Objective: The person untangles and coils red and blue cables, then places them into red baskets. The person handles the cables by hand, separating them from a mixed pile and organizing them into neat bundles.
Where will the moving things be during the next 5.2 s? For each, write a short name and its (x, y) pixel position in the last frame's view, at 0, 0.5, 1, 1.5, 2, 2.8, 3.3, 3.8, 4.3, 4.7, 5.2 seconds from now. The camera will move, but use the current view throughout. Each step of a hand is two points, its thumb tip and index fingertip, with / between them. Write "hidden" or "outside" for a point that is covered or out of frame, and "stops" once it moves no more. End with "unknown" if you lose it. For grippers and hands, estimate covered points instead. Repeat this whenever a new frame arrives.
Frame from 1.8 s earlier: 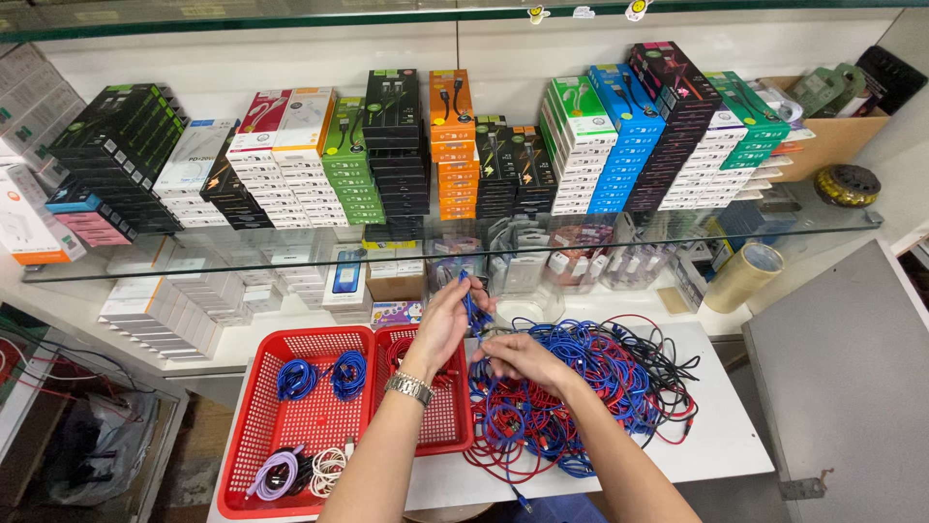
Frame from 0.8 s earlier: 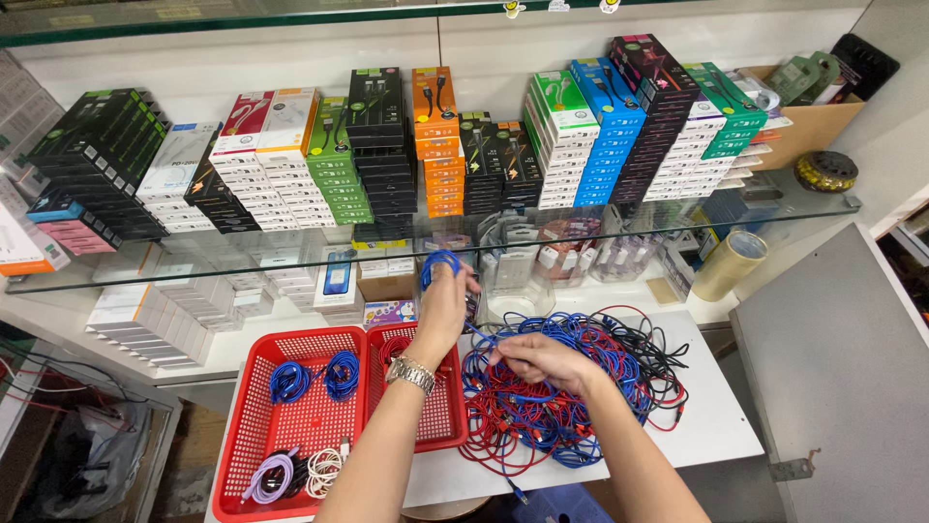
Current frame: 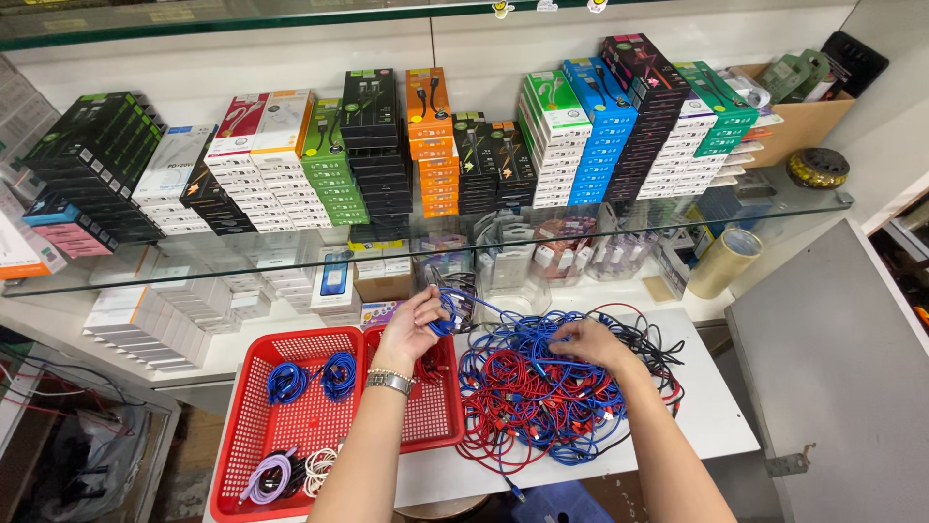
blue cable: (449, 309) (468, 314) (430, 287) (465, 358) (451, 291) (476, 331) (496, 331) (512, 320) (507, 319) (514, 326) (505, 311)
left hand: (427, 287)/(431, 290) (452, 288)/(461, 299) (428, 263)/(438, 261) (484, 344)/(476, 365) (427, 271)/(443, 265) (472, 317)/(474, 335) (492, 318)/(499, 333) (504, 329)/(501, 329) (494, 319)/(495, 327) (501, 326)/(507, 331) (499, 318)/(495, 315)
right hand: (553, 352)/(552, 343) (493, 316)/(487, 305) (452, 353)/(442, 362) (534, 334)/(527, 330) (493, 344)/(492, 344) (520, 300)/(506, 300) (518, 302)/(507, 306) (537, 284)/(527, 288) (562, 309)/(562, 302) (537, 316)/(527, 311) (511, 345)/(509, 317)

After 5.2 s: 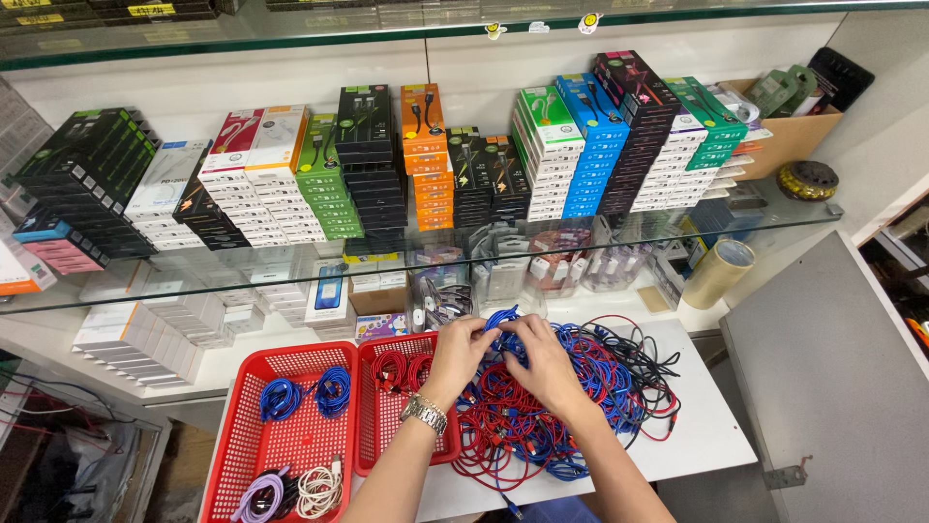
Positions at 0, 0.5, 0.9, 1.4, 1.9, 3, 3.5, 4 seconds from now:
blue cable: (502, 325) (477, 328) (433, 326) (380, 344) (277, 378) (280, 393) stops
left hand: (497, 333)/(493, 329) (476, 332)/(477, 342) (436, 342)/(436, 336) (376, 361)/(363, 353) (273, 387)/(257, 393) (400, 340)/(401, 336) (524, 346)/(527, 346) (545, 346)/(557, 325)
right hand: (508, 359)/(506, 331) (479, 360)/(485, 341) (446, 353)/(442, 338) (389, 345)/(388, 331) (298, 368)/(294, 359) (401, 333)/(399, 324) (541, 365)/(550, 362) (567, 342)/(560, 335)

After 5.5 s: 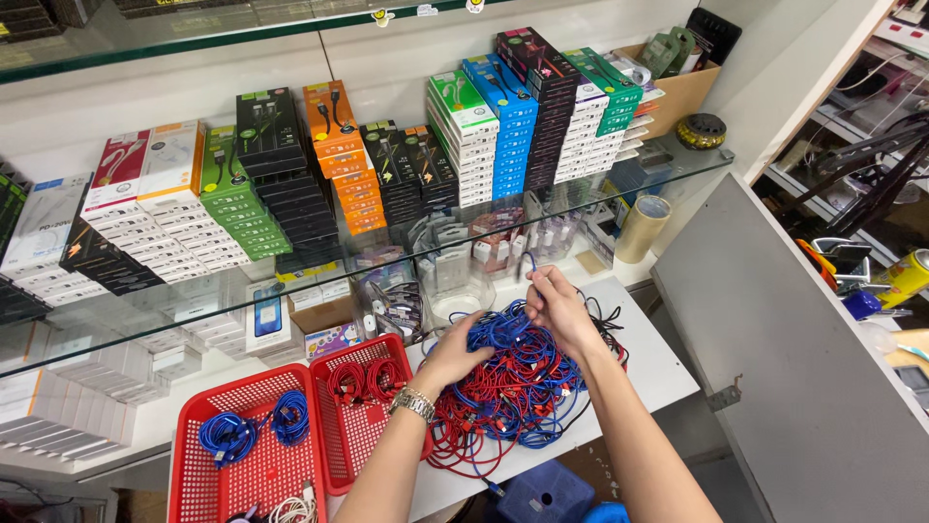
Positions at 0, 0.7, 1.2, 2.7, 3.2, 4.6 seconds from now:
blue cable: (501, 327) (479, 317) (473, 304) (443, 317) (446, 313) (501, 301)
left hand: (491, 351)/(483, 314) (457, 302)/(461, 296) (461, 301)/(474, 307) (410, 305)/(422, 311) (424, 302)/(433, 311) (475, 300)/(486, 318)
right hand: (536, 275)/(529, 280) (523, 319)/(524, 357) (475, 324)/(488, 318) (485, 322)/(481, 321) (473, 318)/(473, 317) (505, 308)/(509, 292)

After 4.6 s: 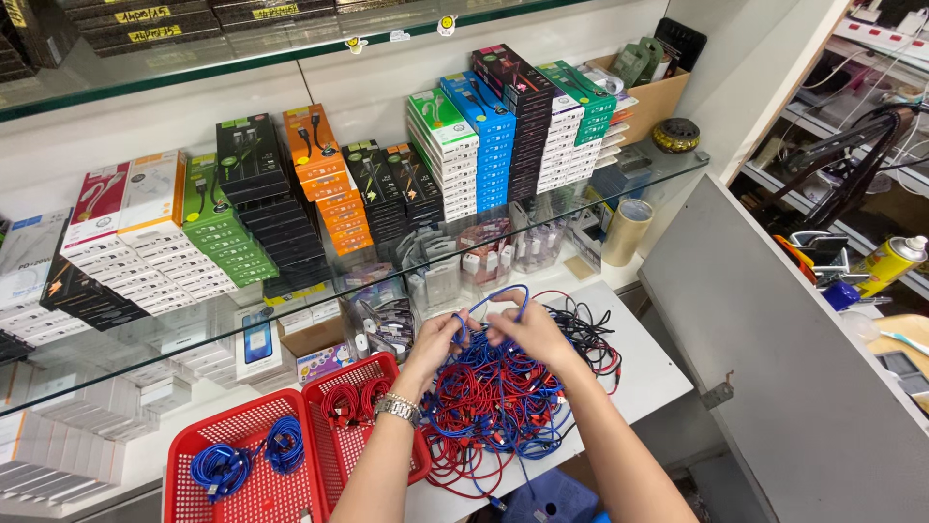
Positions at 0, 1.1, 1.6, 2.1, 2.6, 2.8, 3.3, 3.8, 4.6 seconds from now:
blue cable: (489, 312) (465, 341) (461, 339) (449, 328) (472, 336) (482, 332) (466, 345) (447, 318) (456, 337)
left hand: (463, 312)/(475, 330) (461, 325)/(468, 333) (454, 335)/(463, 353) (431, 299)/(447, 301) (464, 339)/(475, 365) (469, 319)/(485, 332) (457, 333)/(470, 362) (458, 314)/(462, 321) (460, 335)/(460, 349)
right hand: (493, 319)/(496, 302) (483, 325)/(481, 324) (479, 320)/(476, 320) (460, 352)/(452, 366) (514, 301)/(506, 312) (492, 323)/(485, 329) (510, 314)/(506, 330) (467, 365)/(463, 380) (489, 342)/(482, 358)

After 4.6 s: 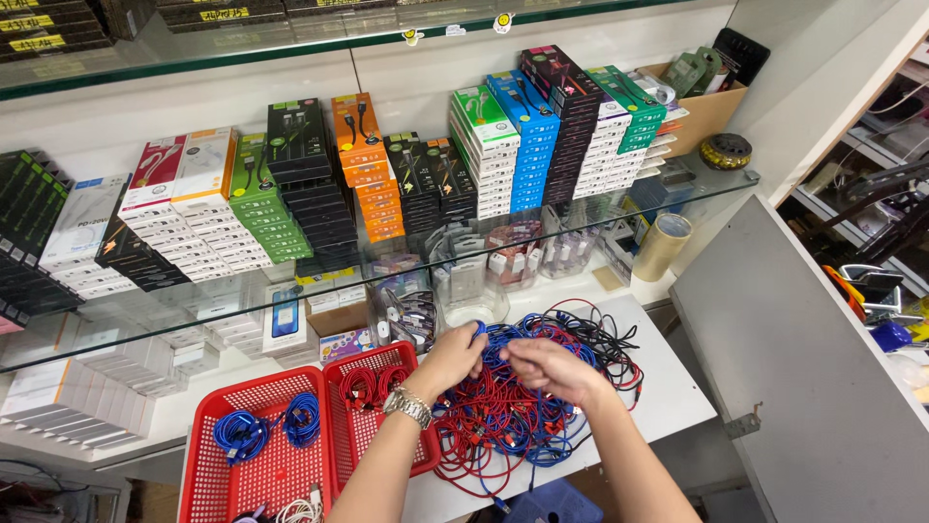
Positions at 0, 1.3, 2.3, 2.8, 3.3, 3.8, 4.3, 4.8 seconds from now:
blue cable: (480, 336) (437, 320) (496, 334) (501, 334) (491, 327) (479, 312) (481, 325) (427, 356)
left hand: (485, 333)/(483, 348) (436, 305)/(444, 306) (483, 327)/(487, 331) (488, 330)/(494, 333) (483, 324)/(481, 326) (472, 320)/(473, 320) (476, 336)/(480, 335) (408, 356)/(404, 348)
right hand: (514, 344)/(505, 360) (504, 398)/(496, 402) (506, 329)/(495, 329) (531, 326)/(520, 323) (512, 340)/(515, 312) (478, 360)/(481, 341) (498, 340)/(496, 341) (438, 359)/(436, 358)

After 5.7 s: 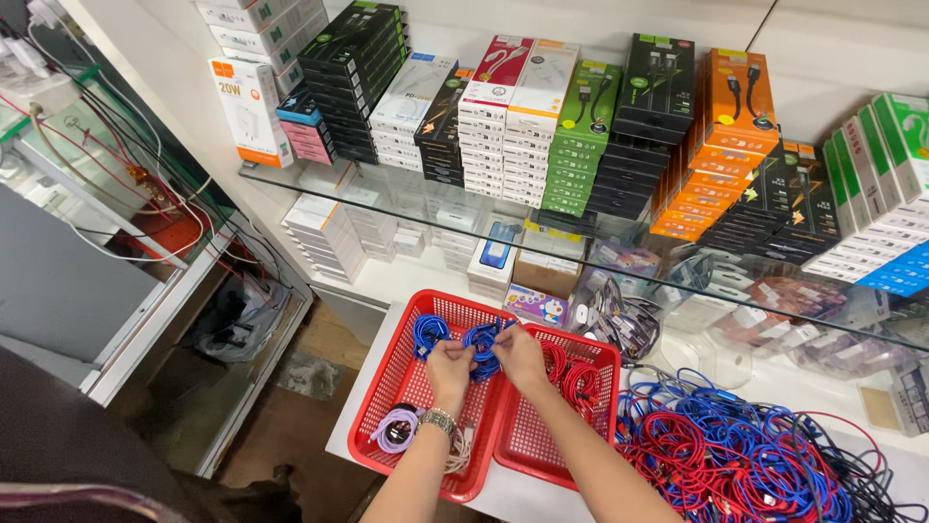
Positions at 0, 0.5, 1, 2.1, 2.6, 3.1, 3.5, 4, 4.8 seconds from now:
red cable: hidden hidden hidden (728, 416) (770, 418) (711, 407) (785, 442) (741, 393) (744, 412)
left hand: (472, 347)/(463, 345) (465, 348)/(461, 350) (582, 358)/(581, 359) (705, 419)/(698, 418) (744, 398)/(752, 399) (646, 359)/(653, 362) (753, 435)/(749, 408) (734, 395)/(728, 396) (738, 423)/(721, 404)
right hand: (494, 347)/(500, 340) (489, 359)/(490, 355) (592, 372)/(595, 363) (764, 431)/(766, 433) (802, 468)/(808, 438) (794, 465)/(781, 442) (815, 452)/(809, 438) (801, 460)/(789, 445) (767, 472)/(760, 458)

